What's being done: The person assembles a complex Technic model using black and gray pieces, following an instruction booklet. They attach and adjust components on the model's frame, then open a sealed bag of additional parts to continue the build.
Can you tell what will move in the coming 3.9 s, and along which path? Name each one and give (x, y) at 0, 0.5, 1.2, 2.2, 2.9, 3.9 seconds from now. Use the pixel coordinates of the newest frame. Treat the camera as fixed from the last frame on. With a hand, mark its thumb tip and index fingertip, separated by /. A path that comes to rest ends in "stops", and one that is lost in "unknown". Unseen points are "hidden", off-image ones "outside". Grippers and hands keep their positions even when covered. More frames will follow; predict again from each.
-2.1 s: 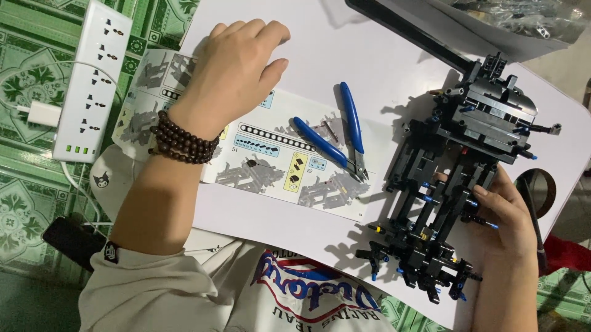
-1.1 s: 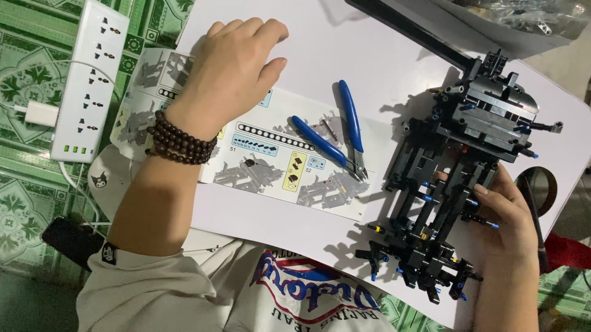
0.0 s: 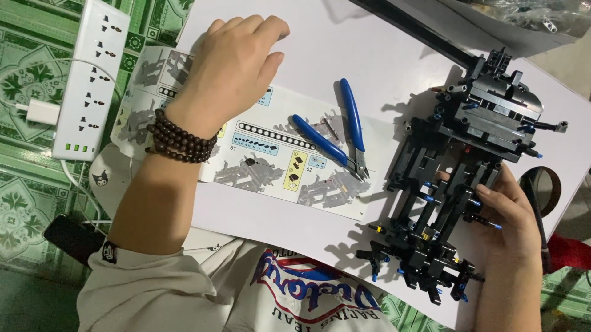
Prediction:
blue-handled cutting pliers: (342, 138) (342, 138) (342, 137) (327, 65) stops
left hand: (277, 53)/(280, 39) (281, 53)/(279, 40) (302, 126)/(295, 108) (286, 66)/(287, 56) (289, 124)/(276, 100) (375, 182)/(393, 145)
right hand: (477, 190)/(476, 163) (482, 190)/(485, 166) (478, 188)/(468, 157) (480, 190)/(478, 168) (477, 187)/(469, 158) (477, 213)/(470, 186)

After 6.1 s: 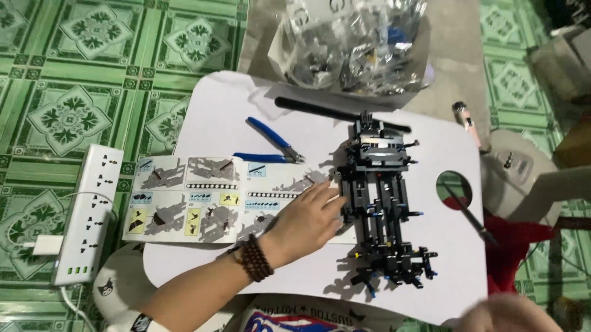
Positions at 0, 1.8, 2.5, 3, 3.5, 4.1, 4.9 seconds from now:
clear bag of gray, black and yellow parts: hidden hidden hidden (281, 114) (239, 137) (234, 158) (378, 216)
right hand: (502, 254)/(526, 232) (436, 158)/(435, 139) (437, 156)/(432, 144) (423, 157)/(421, 148) (418, 153)/(417, 151) (420, 154)/(417, 149) (399, 248)/(392, 237)

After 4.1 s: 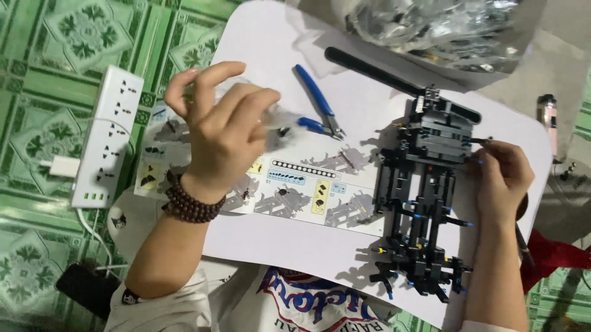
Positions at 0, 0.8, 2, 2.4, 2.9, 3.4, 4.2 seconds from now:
clear bag of gray, black and yellow parts: (272, 124) (442, 239) (409, 224) (413, 221) (425, 210) (426, 215) (429, 233)
left hand: (278, 96)/(279, 97) (430, 227)/(428, 231) (378, 213)/(381, 202) (372, 202)/(383, 186) (397, 217)/(409, 194) (391, 201)/(394, 193) (412, 262)/(436, 159)
right hand: (488, 155)/(487, 148) (453, 277)/(445, 260) (462, 237)/(447, 248) (463, 244)/(454, 242) (447, 245)/(445, 235) (443, 240)/(437, 236) (449, 241)/(408, 203)

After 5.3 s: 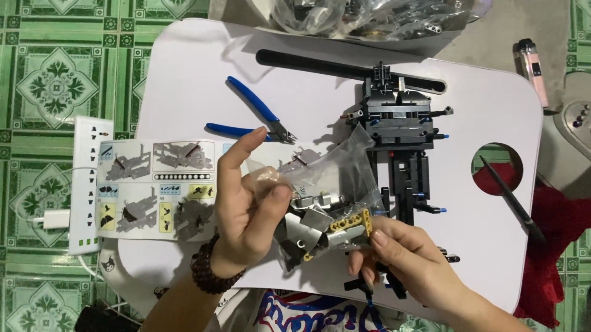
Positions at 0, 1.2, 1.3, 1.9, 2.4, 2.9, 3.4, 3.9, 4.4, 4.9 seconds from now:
clear bag of gray, black and yellow parts: (323, 212) (147, 135) (147, 135) outside outside hidden hidden hidden hidden hidden
clear bag of black parts: hidden hidden hidden hidden hidden hidden hidden hidden outside (450, 292)
left hand: (285, 190)/(267, 136) (119, 153)/(36, 155) (121, 154)/(38, 147) outside outside outside outside outside outside outside
right hand: (375, 233)/(358, 253) (330, 269)/(318, 256) (330, 268)/(318, 255) (522, 121)/(510, 115) (492, 108)/(479, 109) (487, 113)/(473, 114) (488, 113)/(473, 116) (482, 116)/(468, 116) (474, 122)/(460, 121) (499, 203)/(393, 194)

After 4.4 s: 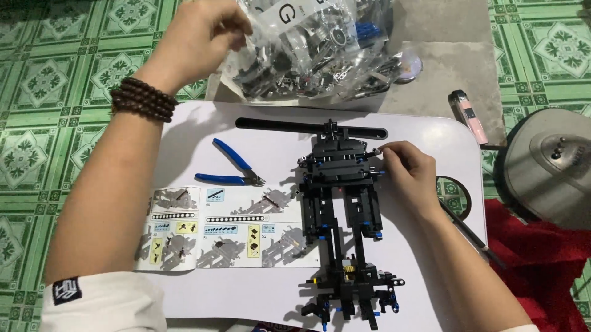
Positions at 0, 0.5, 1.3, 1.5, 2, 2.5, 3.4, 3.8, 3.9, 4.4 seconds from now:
clear bag of black parts: (248, 41) (305, 266) (236, 288) (270, 269) (269, 229) (268, 231) (261, 231) (264, 243) (264, 245) (269, 250)
left hand: (240, 36)/(249, 38) (271, 291)/(257, 302) (199, 286)/(217, 266) (239, 272)/(256, 249) (250, 222)/(260, 216) (253, 224)/(270, 208) (248, 217)/(263, 207) (264, 236)/(274, 222) (265, 238)/(274, 227) (259, 247)/(257, 220)
right hand: (387, 154)/(378, 154) (350, 203)/(294, 206) (253, 299)/(260, 287) (287, 279)/(293, 263) (304, 235)/(300, 214) (305, 236)/(290, 227) (304, 226)/(285, 217) (299, 243)/(288, 245) (301, 243)/(290, 243) (288, 244)/(288, 245)

